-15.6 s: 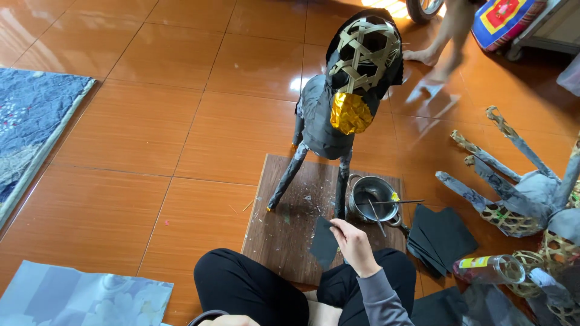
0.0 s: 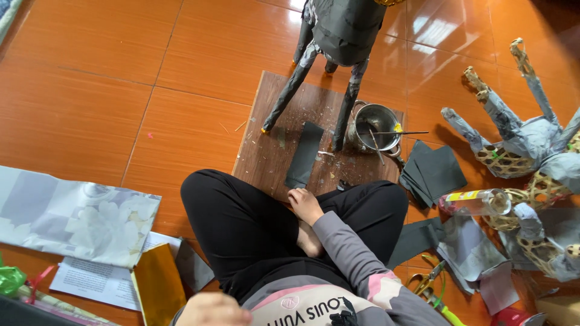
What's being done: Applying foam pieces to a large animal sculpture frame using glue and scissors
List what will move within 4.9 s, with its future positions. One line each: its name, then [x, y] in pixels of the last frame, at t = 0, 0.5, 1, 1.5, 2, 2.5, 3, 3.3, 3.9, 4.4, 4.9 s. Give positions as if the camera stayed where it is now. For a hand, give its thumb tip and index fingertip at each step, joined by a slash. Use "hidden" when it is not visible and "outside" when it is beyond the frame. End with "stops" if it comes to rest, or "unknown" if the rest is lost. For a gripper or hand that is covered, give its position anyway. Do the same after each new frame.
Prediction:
dark grey foam strip: [304, 156] [306, 152] [306, 151] [306, 152] [306, 150] [304, 152] [299, 158] [293, 170] [292, 202] [287, 203] [282, 202]
smartphone: hidden [161, 247] [174, 263] stops
right hand: [290, 196]/[289, 196] [288, 194]/[288, 194] [295, 189]/[299, 178] [295, 183]/[299, 175] [299, 177]/[300, 176] [299, 187]/[297, 183] [307, 174]/[310, 174] [300, 188]/[299, 184] [368, 223]/[367, 215] [387, 260]/[391, 263] [391, 257]/[393, 259]

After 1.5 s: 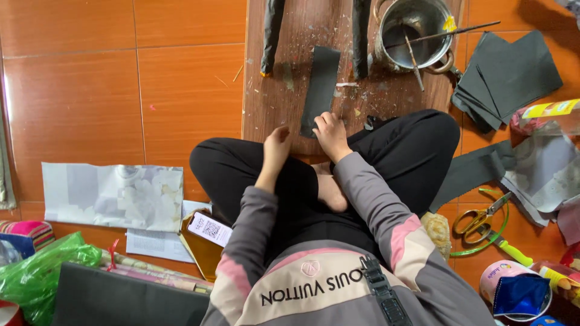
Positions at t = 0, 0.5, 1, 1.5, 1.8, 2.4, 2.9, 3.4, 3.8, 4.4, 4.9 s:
dark grey foam strip: [321, 91] [322, 87] [319, 90] [314, 100] [306, 120] [311, 156] [309, 153] [304, 153] [306, 155] [307, 148] [275, 187]
gold-handled scissors: [480, 220] [480, 220] [480, 220] [480, 220] [480, 220] [480, 220] [480, 220] [480, 220] [490, 216] [447, 181] [336, 246]
left hand: [290, 134]/[287, 127] [293, 127]/[296, 122] [311, 125]/[299, 124] [320, 133]/[309, 119] [318, 131]/[314, 129] [293, 123]/[300, 122] [287, 127]/[290, 127] [294, 142]/[294, 124] [294, 132]/[293, 122] [296, 115]/[290, 105] [269, 161]/[256, 125]
right hand: [314, 131]/[316, 122] [317, 123]/[318, 123] [319, 135]/[315, 132] [325, 120]/[331, 116] [317, 141]/[316, 134] [402, 172]/[402, 162] [434, 199]/[439, 201] [439, 196]/[442, 197] [467, 222]/[485, 222] [430, 188]/[433, 170] [357, 248]/[316, 215]

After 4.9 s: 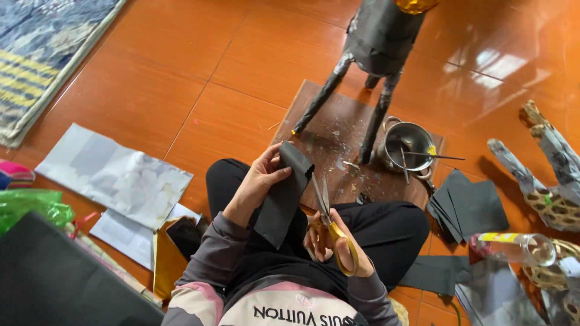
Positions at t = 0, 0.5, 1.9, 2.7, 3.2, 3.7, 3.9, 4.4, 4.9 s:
gold-handled scissors: [329, 226] [312, 227] [337, 208] [286, 244] [319, 222] [318, 219] [315, 224] stops
left hand: [289, 170]/[288, 145] [276, 189]/[284, 162] [286, 197]/[295, 173] [288, 182]/[286, 168] [277, 195]/[272, 162] [276, 201]/[277, 169] [276, 203]/[286, 174] [275, 197]/[292, 170] [277, 198]/[294, 173]
right hand: [341, 238]/[313, 215] [340, 231]/[294, 222] [327, 221]/[327, 197] [290, 253]/[280, 233] [330, 234]/[299, 221] [321, 230]/[296, 221] [333, 224]/[297, 225] [337, 223]/[298, 224] [336, 220]/[300, 225]

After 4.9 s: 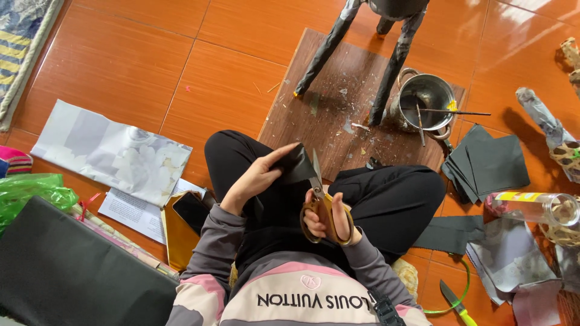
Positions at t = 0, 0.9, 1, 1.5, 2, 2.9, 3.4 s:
dark grey foam strip: [295, 167] [303, 172] [300, 163] [302, 162] [312, 168] [308, 176] [315, 174]
gold-handled scissors: [322, 203] [325, 198] [325, 198] [404, 212] hidden hidden hidden
left hand: [279, 172]/[297, 144] [287, 174]/[305, 144] [285, 172]/[300, 136] [308, 141]/[306, 124] [314, 144]/[314, 137] [311, 138]/[316, 143] [317, 153]/[313, 131]
right hand: [345, 192]/[306, 198] [335, 197]/[310, 194] [316, 197]/[306, 195] [387, 208]/[401, 202] [404, 206]/[412, 206] [343, 150]/[340, 145] [332, 164]/[325, 172]

